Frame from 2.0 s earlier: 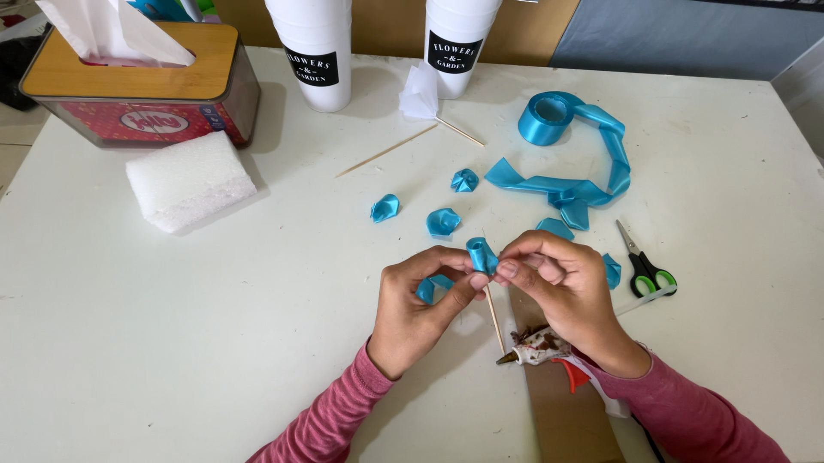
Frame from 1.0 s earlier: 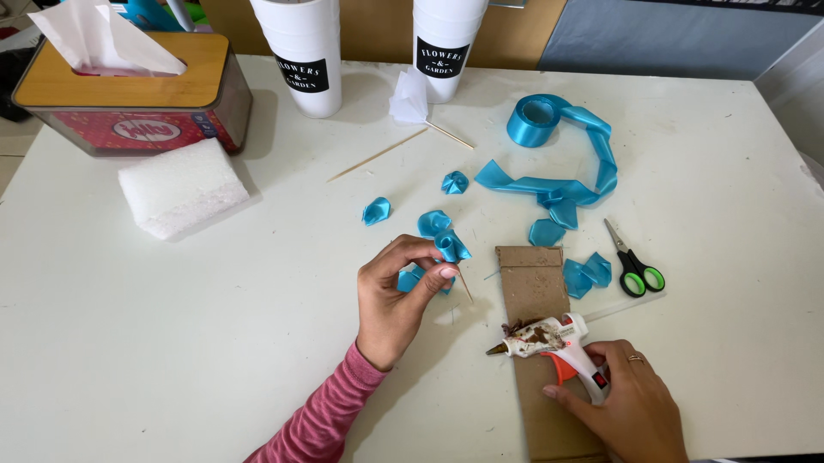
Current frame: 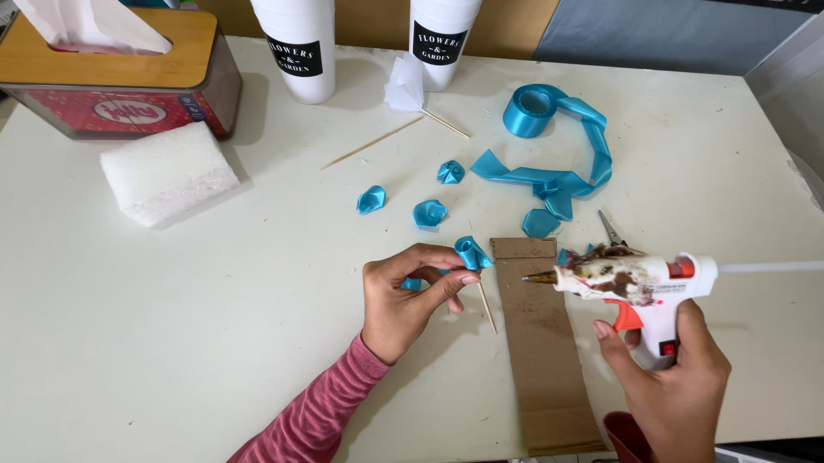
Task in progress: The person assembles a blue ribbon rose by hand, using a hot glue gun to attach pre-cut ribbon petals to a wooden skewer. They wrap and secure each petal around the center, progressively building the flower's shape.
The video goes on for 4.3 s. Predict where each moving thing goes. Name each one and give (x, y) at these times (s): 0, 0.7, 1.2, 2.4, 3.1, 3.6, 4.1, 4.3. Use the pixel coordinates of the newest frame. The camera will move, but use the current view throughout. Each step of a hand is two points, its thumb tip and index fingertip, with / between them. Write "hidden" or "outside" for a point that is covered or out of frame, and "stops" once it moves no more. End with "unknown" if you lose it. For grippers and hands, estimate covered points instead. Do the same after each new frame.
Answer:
blue ribbon rosebud on wooden skewer: (472, 256) (469, 253) (468, 252) (471, 252) (484, 262) (494, 264) (501, 272) (504, 278)
white hot glue gun: (633, 283) (600, 265) (595, 268) (606, 265) (549, 324) stops
left hand: (473, 279)/(463, 267) (474, 279)/(459, 263) (473, 278)/(461, 263) (475, 277)/(465, 261) (477, 281)/(476, 266) (482, 282)/(477, 263) (490, 291)/(487, 273) (490, 294)/(485, 280)
right hand: (603, 328)/(647, 330) (575, 307)/(603, 297) (572, 309)/(600, 299) (583, 313)/(593, 304) (534, 297)/(521, 287) (491, 287)/(485, 266) (495, 293)/(495, 273) (501, 295)/(497, 278)

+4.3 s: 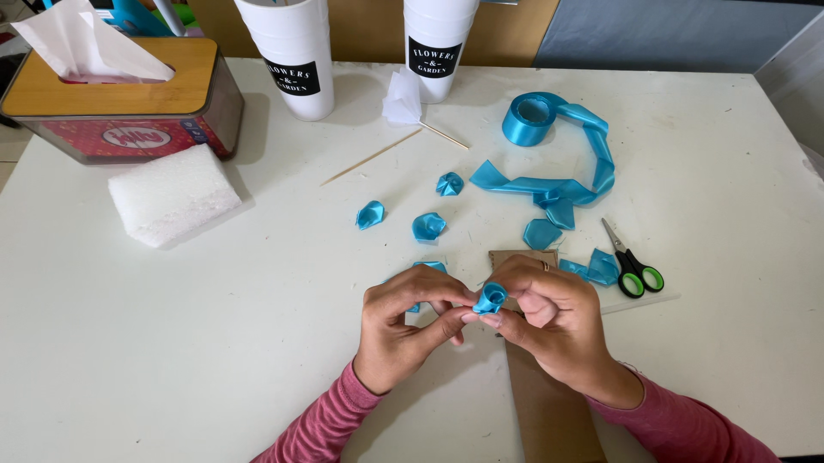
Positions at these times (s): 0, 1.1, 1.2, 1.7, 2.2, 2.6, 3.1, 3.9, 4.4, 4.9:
blue ribbon rosebud on wooden skewer: (489, 300) (493, 317) (495, 318) (496, 315) (494, 326) (480, 312) (380, 252) (389, 249) (430, 269) (443, 284)
blue ribbon petal: (429, 226) (429, 226) (429, 226) (429, 226) (429, 226) (429, 226) (429, 226) (428, 231) (471, 251) (454, 282)
left hand: (476, 316)/(470, 303) (473, 311)/(464, 304) (475, 311)/(466, 303) (474, 313)/(461, 306) (457, 308)/(462, 306) (454, 300)/(459, 298) (370, 248)/(375, 239) (377, 246)/(380, 239) (422, 264)/(426, 258) (425, 267)/(431, 267)
right hand: (487, 317)/(484, 299) (481, 329)/(485, 310) (482, 329)/(486, 312) (481, 325)/(485, 311) (472, 332)/(484, 314) (472, 325)/(468, 294) (445, 281)/(442, 257) (433, 227)/(437, 220) (474, 278)/(486, 256) (457, 285)/(465, 257)

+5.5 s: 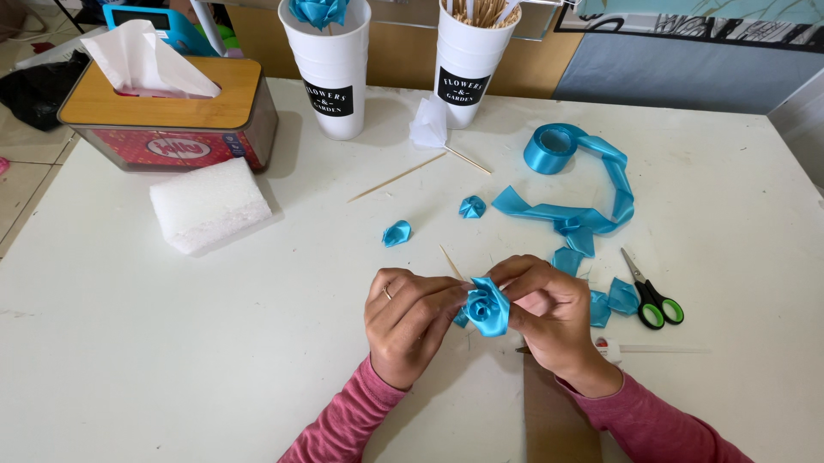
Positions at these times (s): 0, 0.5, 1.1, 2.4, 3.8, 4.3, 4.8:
blue ribbon rosebud on wooden skewer: (479, 307) (478, 312) (479, 318) (488, 320) (483, 311) (482, 309) (493, 319)
blue ribbon petal: (493, 306) (492, 315) (495, 315) (500, 325) (496, 313) (493, 316) (506, 318)
left hand: (455, 290)/(463, 294) (459, 296)/(462, 297) (452, 295)/(459, 305) (457, 296)/(470, 300) (451, 292)/(454, 297) (467, 292)/(461, 284) (471, 303)/(467, 298)
right hand: (494, 314)/(500, 299) (488, 317)/(483, 287) (486, 312)/(485, 297) (478, 317)/(475, 297) (485, 336)/(474, 288) (494, 314)/(488, 284) (481, 318)/(479, 300)

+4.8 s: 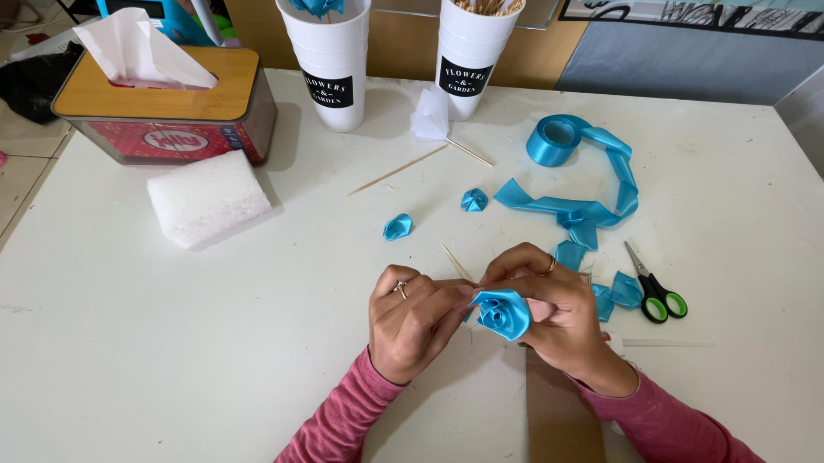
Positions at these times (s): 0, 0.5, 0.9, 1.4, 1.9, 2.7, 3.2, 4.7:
blue ribbon rosebud on wooden skewer: (496, 314) (510, 314) (508, 315) (515, 315) (513, 323) (516, 316) (504, 321) (497, 325)
blue ribbon petal: (510, 314) (523, 314) (522, 316) (528, 316) (526, 322) (526, 311) (517, 311) (506, 314)
left hand: (473, 298)/(470, 293) (473, 299)/(475, 300) (483, 296)/(474, 293) (478, 297)/(488, 295) (475, 303)/(483, 302) (479, 305)/(494, 307) (483, 317)/(487, 303) (477, 316)/(479, 298)
right hand: (484, 313)/(482, 295) (483, 320)/(485, 307) (482, 319)/(485, 312) (484, 321)/(491, 306) (481, 323)/(488, 311) (483, 325)/(485, 311) (481, 330)/(476, 298) (492, 333)/(468, 302)

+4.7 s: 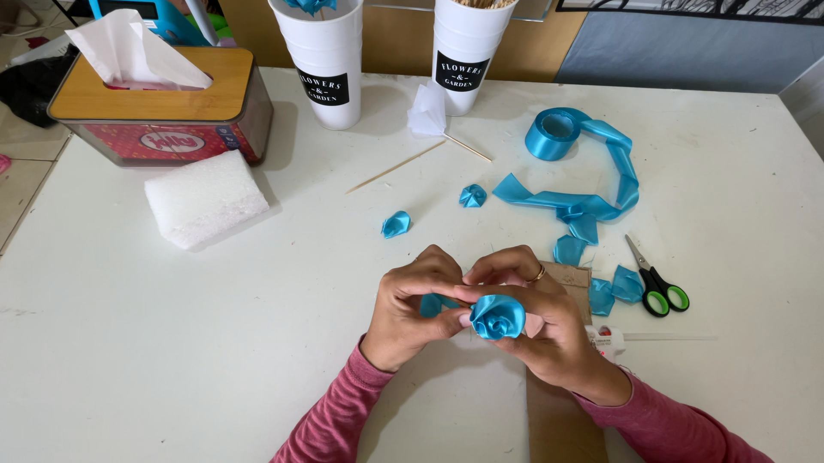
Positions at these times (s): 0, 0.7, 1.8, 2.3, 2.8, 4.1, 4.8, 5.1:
right hand: (489, 331)/(465, 300) (488, 327)/(465, 286) (491, 330)/(474, 305) (493, 331)/(476, 310) (495, 347)/(467, 302) (489, 334)/(461, 297) (479, 332)/(465, 306) (480, 334)/(466, 303)

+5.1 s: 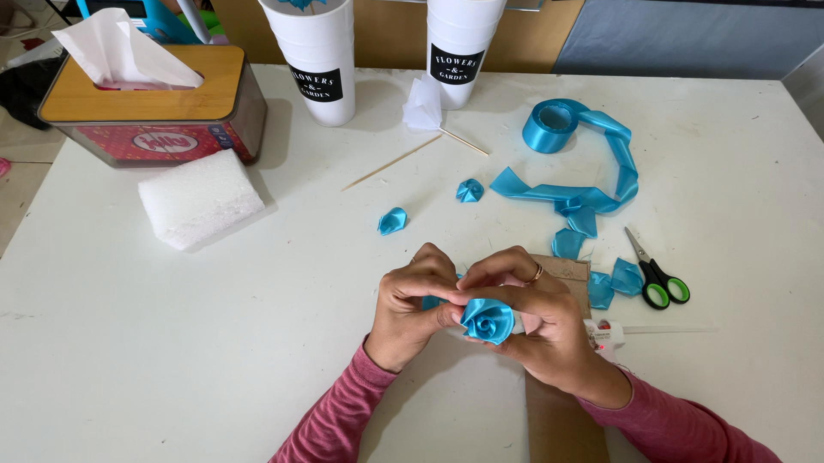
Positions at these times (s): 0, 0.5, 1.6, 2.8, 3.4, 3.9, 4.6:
blue ribbon rosebud on wooden skewer: (485, 325) (485, 289) (412, 304) (329, 276) (362, 289) (371, 289) (371, 289)
white hot glue gun: (596, 334) (596, 334) (596, 334) (594, 340) (632, 296) (595, 291) (592, 295)
blue ribbon petal: (496, 315) (506, 274) (494, 302) (427, 257) (462, 292) stops
left hand: (461, 313)/(469, 300) (460, 274)/(480, 272) (480, 302)/(485, 283) (421, 264)/(418, 261) (457, 287)/(454, 286) (460, 287)/(463, 281) (460, 284)/(465, 282)
right hand: (472, 331)/(458, 300) (501, 296)/(493, 261) (503, 314)/(498, 201) (580, 383)/(616, 363) (591, 326)/(650, 271) (568, 316)/(604, 289) (568, 321)/(600, 305)

